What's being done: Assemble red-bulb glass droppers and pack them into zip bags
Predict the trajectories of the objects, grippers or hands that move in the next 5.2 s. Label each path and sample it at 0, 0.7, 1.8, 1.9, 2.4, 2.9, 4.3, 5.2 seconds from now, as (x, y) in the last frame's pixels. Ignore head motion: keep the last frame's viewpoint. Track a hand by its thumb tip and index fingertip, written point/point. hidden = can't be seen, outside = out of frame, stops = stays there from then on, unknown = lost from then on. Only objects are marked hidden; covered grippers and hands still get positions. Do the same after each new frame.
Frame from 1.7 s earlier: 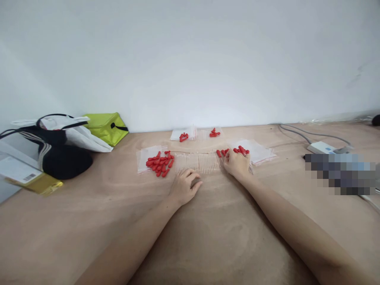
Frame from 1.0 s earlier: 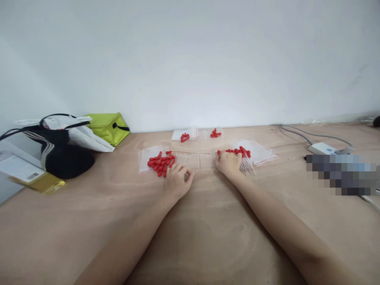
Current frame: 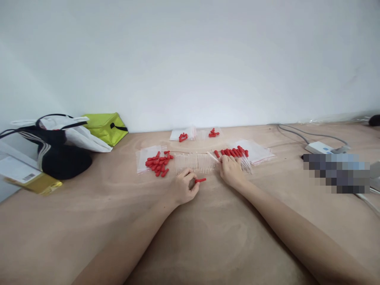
red rubber bulb: (200, 180) (197, 177) (200, 183) (200, 183) (199, 186) (203, 170) (217, 154) (217, 154)
clear glass dropper tube: (215, 158) (212, 176) (212, 183) (212, 183) (211, 185) (214, 174) hidden hidden
red rubber bulb: hidden hidden hidden hidden hidden hidden (163, 162) (191, 174)
left hand: (197, 182)/(198, 182) (198, 179)/(200, 179) (202, 185)/(204, 187) (202, 185)/(204, 187) (203, 187)/(204, 188) (199, 181)/(199, 167) (168, 170)/(166, 168) (191, 174)/(190, 177)
right hand: (221, 163)/(221, 163) (226, 178)/(217, 178) (218, 181)/(217, 184) (218, 181)/(217, 185) (212, 182)/(213, 189) (217, 174)/(216, 175) (216, 158)/(218, 161) (225, 161)/(226, 161)

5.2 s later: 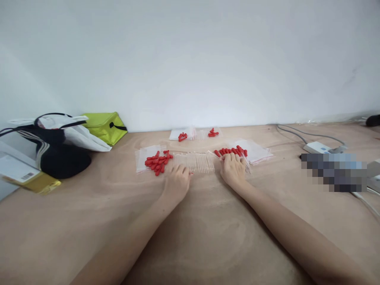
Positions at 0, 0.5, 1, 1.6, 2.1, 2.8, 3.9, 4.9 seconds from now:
red rubber bulb: (190, 173) (196, 182) (195, 175) (197, 180) (200, 185) (195, 181) (196, 184) (217, 154)
clear glass dropper tube: (214, 156) (212, 180) (211, 177) (210, 178) (210, 182) (208, 180) (208, 184) (222, 161)
left hand: (190, 174)/(189, 177) (199, 182)/(200, 184) (197, 177)/(200, 177) (200, 180)/(203, 180) (202, 186)/(205, 185) (202, 183)/(200, 182) (204, 186)/(203, 184) (197, 182)/(196, 176)
right hand: (224, 160)/(225, 161) (227, 179)/(224, 184) (225, 178)/(221, 180) (217, 180)/(212, 179) (220, 179)/(213, 180) (213, 179)/(213, 183) (211, 186)/(210, 186) (223, 161)/(229, 168)

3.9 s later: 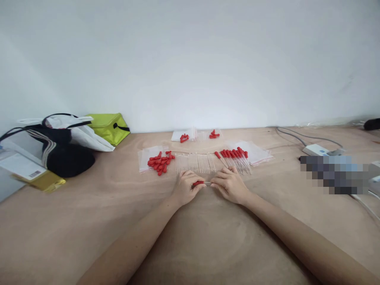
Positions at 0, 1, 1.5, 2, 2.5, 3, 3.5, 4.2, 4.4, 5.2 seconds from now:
red rubber bulb: (198, 184) (218, 155) stops
clear glass dropper tube: (209, 184) (223, 162) hidden hidden hidden (223, 163) stops
red rubber bulb: (168, 153) (168, 153) (168, 153) (168, 150) (194, 176) (194, 178) (195, 179) (198, 183) (198, 184) (196, 180)
clear glass dropper tube: hidden hidden hidden (211, 160) (211, 160) (217, 169) (208, 177) (208, 182) stops
left hand: (205, 186)/(204, 184) (198, 183)/(198, 176) (179, 161)/(180, 162) (171, 149)/(171, 151) (197, 178)/(197, 177) (198, 180)/(200, 179) (199, 180)/(202, 180) (201, 184)/(203, 187) (201, 186)/(202, 188) (197, 181)/(201, 175)
right hand: (212, 186)/(211, 187) (224, 162)/(229, 169) (220, 162)/(225, 166) (213, 162)/(216, 166) (214, 163)/(216, 168) (223, 174)/(220, 172) (217, 181)/(210, 179) (216, 181)/(210, 182) (214, 182)/(211, 185) (212, 183)/(211, 184)

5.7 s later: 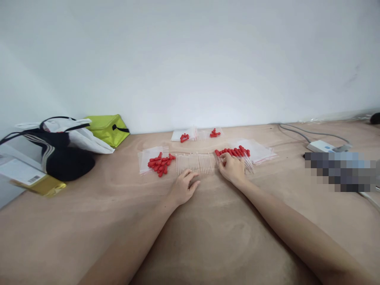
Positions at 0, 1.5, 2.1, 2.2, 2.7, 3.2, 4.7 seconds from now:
red rubber bulb: hidden (169, 157) (196, 181) (196, 182) (196, 180) (200, 184) (215, 154)
clear glass dropper tube: hidden (218, 155) (214, 174) (213, 177) (209, 180) (210, 182) (218, 160)
left hand: (198, 182)/(200, 177) (172, 155)/(169, 157) (195, 184)/(197, 181) (199, 184)/(200, 180) (199, 181)/(201, 182) (202, 185)/(204, 187) (198, 181)/(199, 177)
right hand: (221, 161)/(222, 158) (224, 162)/(225, 163) (224, 177)/(214, 174) (218, 178)/(214, 179) (214, 180)/(211, 182) (214, 181)/(211, 183) (219, 160)/(220, 160)

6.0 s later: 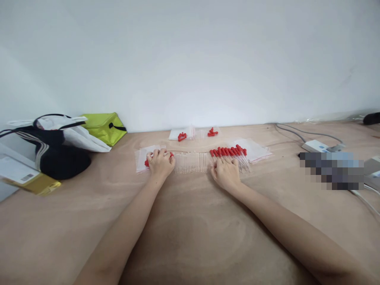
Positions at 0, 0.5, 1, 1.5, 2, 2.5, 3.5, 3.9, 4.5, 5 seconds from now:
red rubber bulb: (166, 156) (190, 183) (192, 180) (193, 178) (192, 180) (195, 183) (194, 179) (212, 153) stops
clear glass dropper tube: (209, 162) (213, 173) (208, 177) (207, 176) (204, 179) (206, 182) (205, 181) (216, 161) stops
left hand: (172, 156)/(172, 156) (186, 186)/(191, 183) (194, 180)/(196, 180) (195, 180)/(197, 179) (196, 180)/(199, 181) (199, 185)/(200, 185) (196, 182)/(197, 175) (198, 188)/(202, 186) (201, 194)/(207, 187) (177, 169)/(177, 169)
right hand: (213, 165)/(217, 167) (220, 175)/(220, 178) (218, 177)/(216, 180) (216, 177)/(215, 180) (211, 180)/(213, 183) (212, 180)/(213, 183) (210, 181)/(210, 183) (219, 158)/(220, 161) (217, 159)/(219, 161) (206, 161)/(209, 164)

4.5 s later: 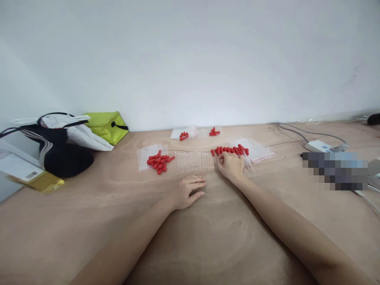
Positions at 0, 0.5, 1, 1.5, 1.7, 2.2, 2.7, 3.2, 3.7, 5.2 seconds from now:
red rubber bulb: (171, 159) (171, 159) (171, 158) (197, 179) (200, 181) (198, 178) (201, 182) (198, 183) (199, 185) (213, 151)
clear glass dropper tube: hidden (206, 159) (207, 160) (215, 166) (216, 171) (210, 177) (210, 181) (209, 182) (209, 184) hidden
left hand: (203, 193)/(209, 187) (179, 168)/(179, 168) (170, 160)/(170, 159) (194, 180)/(196, 178) (201, 182)/(204, 180) (201, 179)/(201, 179) (203, 182)/(205, 184) (203, 185)/(203, 185) (205, 187)/(205, 186) (186, 169)/(185, 170)
right hand: (219, 159)/(220, 161) (208, 160)/(211, 163) (208, 161)/(212, 166) (221, 169)/(218, 168) (224, 175)/(216, 173) (218, 179)/(211, 178) (217, 180)/(210, 180) (214, 182)/(211, 185) (210, 184)/(208, 188) (209, 161)/(212, 163)

